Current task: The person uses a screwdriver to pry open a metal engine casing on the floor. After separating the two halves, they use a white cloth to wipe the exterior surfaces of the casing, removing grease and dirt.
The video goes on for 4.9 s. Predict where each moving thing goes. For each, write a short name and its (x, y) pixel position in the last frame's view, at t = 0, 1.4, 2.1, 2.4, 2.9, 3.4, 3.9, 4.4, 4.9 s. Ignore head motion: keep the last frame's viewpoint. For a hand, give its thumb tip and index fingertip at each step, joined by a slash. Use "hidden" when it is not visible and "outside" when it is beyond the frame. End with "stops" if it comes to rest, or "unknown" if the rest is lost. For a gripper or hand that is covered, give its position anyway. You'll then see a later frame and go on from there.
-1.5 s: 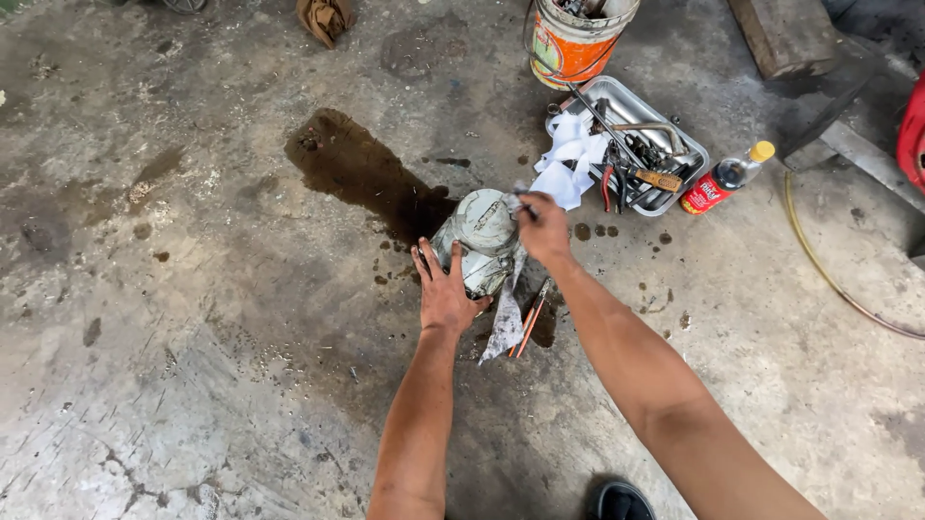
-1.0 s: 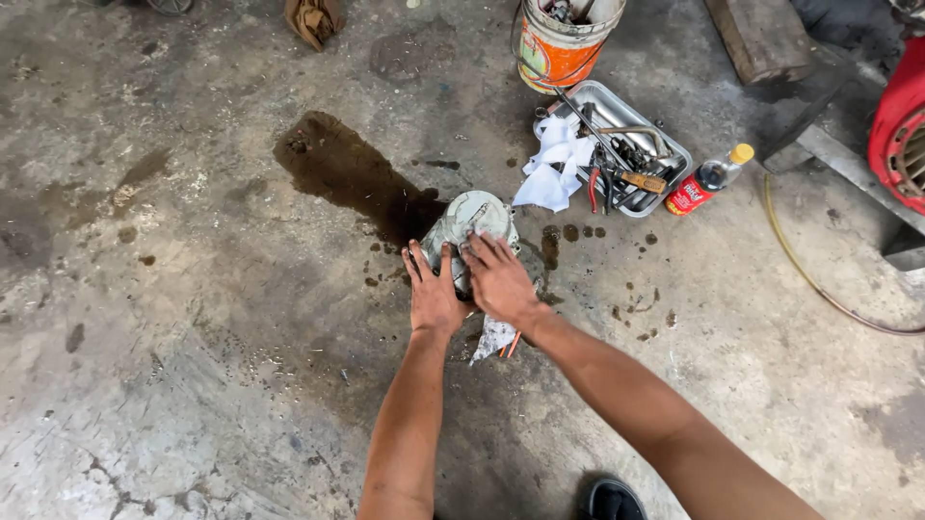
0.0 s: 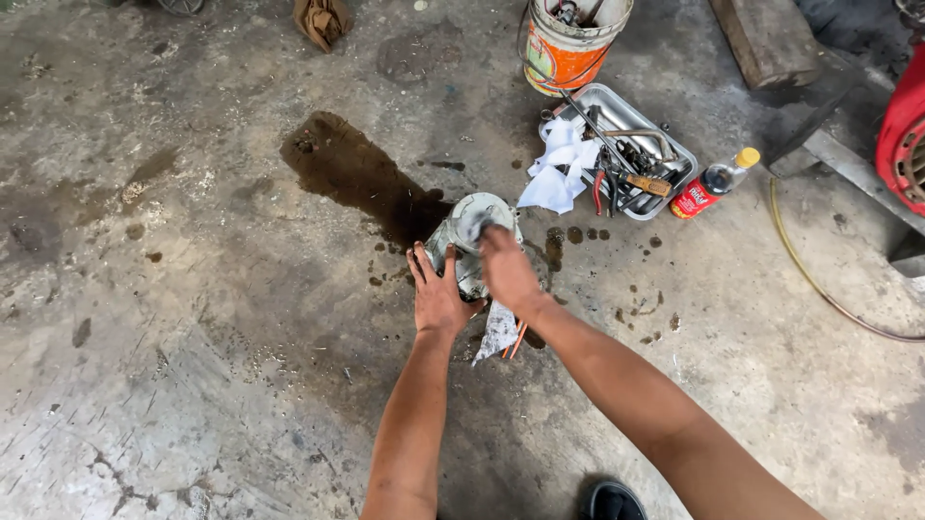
grease-stained white rag: (497, 321) (449, 229) (487, 269) (476, 227) (468, 217) (477, 225) (473, 219) (536, 275) (538, 283)
left hand: (483, 304)/(447, 246) (483, 304)/(446, 248) (482, 304)/(447, 245) (483, 302)/(446, 246) (483, 300)/(446, 243) (482, 301)/(446, 244) (484, 302)/(445, 247) (481, 303)/(449, 248) (413, 294)/(433, 240)
right hand: (489, 268)/(480, 250) (457, 241)/(454, 208) (505, 215)/(503, 204) (503, 224)/(497, 204) (499, 213)/(495, 205) (506, 229)/(508, 226) (490, 249)/(484, 235) (583, 256)/(573, 272) (545, 241)/(538, 250)

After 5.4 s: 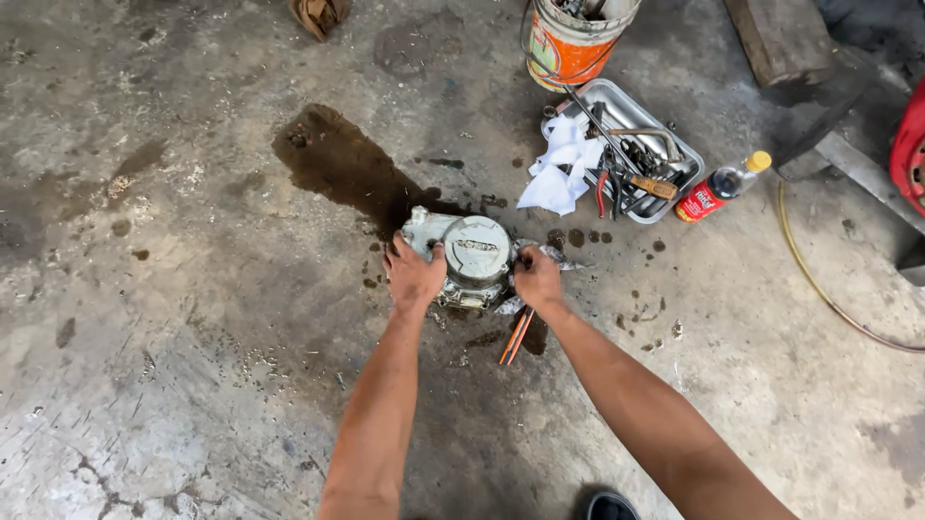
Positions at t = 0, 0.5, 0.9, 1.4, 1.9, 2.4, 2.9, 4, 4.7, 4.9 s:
grey metal engine casing: (460, 257) (459, 258) (456, 258) (453, 256) (462, 258) (459, 249) (452, 248) (486, 244) (485, 247) (490, 251)
grease-stained white rag: (523, 282) (519, 292) (519, 291) (516, 290) (529, 286) (520, 304) (518, 300) (535, 273) (538, 271) (535, 303)
left hand: (441, 247)/(400, 235) (460, 242)/(398, 234) (460, 243)/(395, 242) (466, 257)/(390, 259) (465, 271)/(409, 235) (516, 286)/(453, 240) (510, 294)/(452, 236) (467, 300)/(462, 241) (474, 309)/(464, 243) (511, 319)/(466, 244)
right hand: (511, 269)/(511, 264) (521, 277)/(514, 280) (508, 259)/(506, 263) (506, 274)/(506, 268) (541, 273)/(535, 273) (516, 270)/(507, 258) (498, 239)/(483, 231) (508, 291)/(507, 287) (504, 282)/(493, 272) (533, 271)/(531, 265)

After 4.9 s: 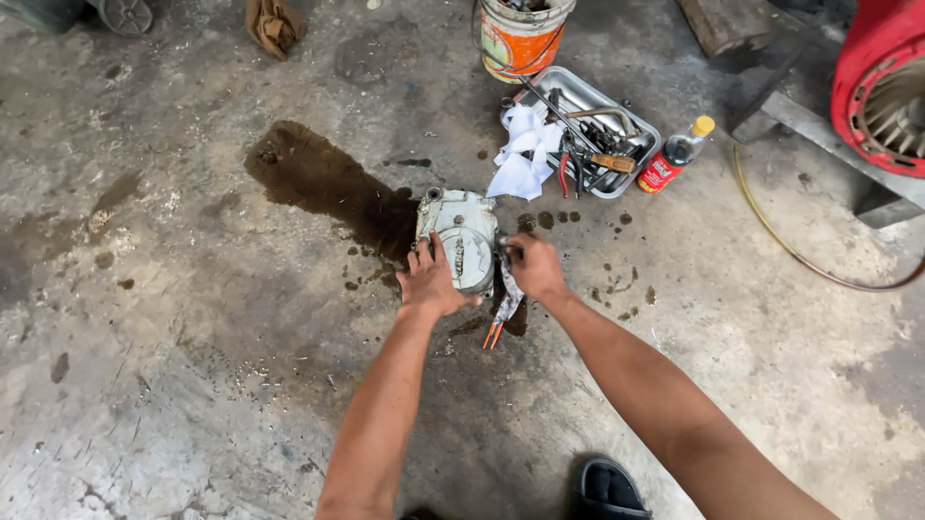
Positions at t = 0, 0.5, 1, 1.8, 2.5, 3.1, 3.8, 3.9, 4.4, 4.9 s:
grey metal engine casing: (457, 240) (464, 232) (466, 229) (440, 232) (462, 233) (443, 225) stops
grease-stained white rag: (509, 286) (529, 264) (509, 274) (498, 291) (492, 285) (489, 289) (457, 258) (456, 258) (452, 272) (493, 292)
left hand: (484, 302)/(434, 236) (505, 264)/(438, 233) (502, 269)/(439, 233) (430, 239)/(388, 223) (438, 240)/(407, 237) (398, 237)/(385, 229) (409, 233)/(380, 213) (413, 231)/(382, 214) (418, 237)/(418, 230) (496, 285)/(476, 276)
right hand: (503, 256)/(500, 250) (513, 230)/(508, 218) (508, 243)/(495, 228) (485, 253)/(492, 268) (429, 272)/(430, 279) (508, 261)/(508, 268) (456, 247)/(465, 236) (454, 239)/(466, 231) (457, 250)/(456, 253) (520, 263)/(523, 263)

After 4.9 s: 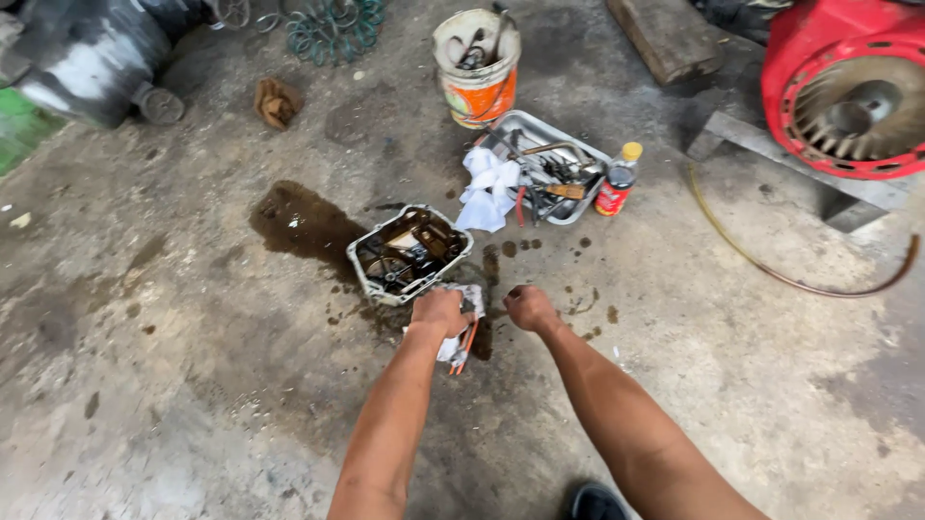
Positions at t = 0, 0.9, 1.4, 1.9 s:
grease-stained white rag: (460, 321) (364, 357) stops
red-labelled bottle with yellow cap: (617, 181) (480, 153) (523, 155) (573, 157)
left hand: (475, 316)/(459, 306) (486, 187)/(449, 160) (524, 180)/(498, 164) (563, 162)/(546, 146)
right hand: (504, 298)/(508, 298) (541, 234)/(551, 220) (523, 233)/(539, 221) (549, 213)/(556, 196)

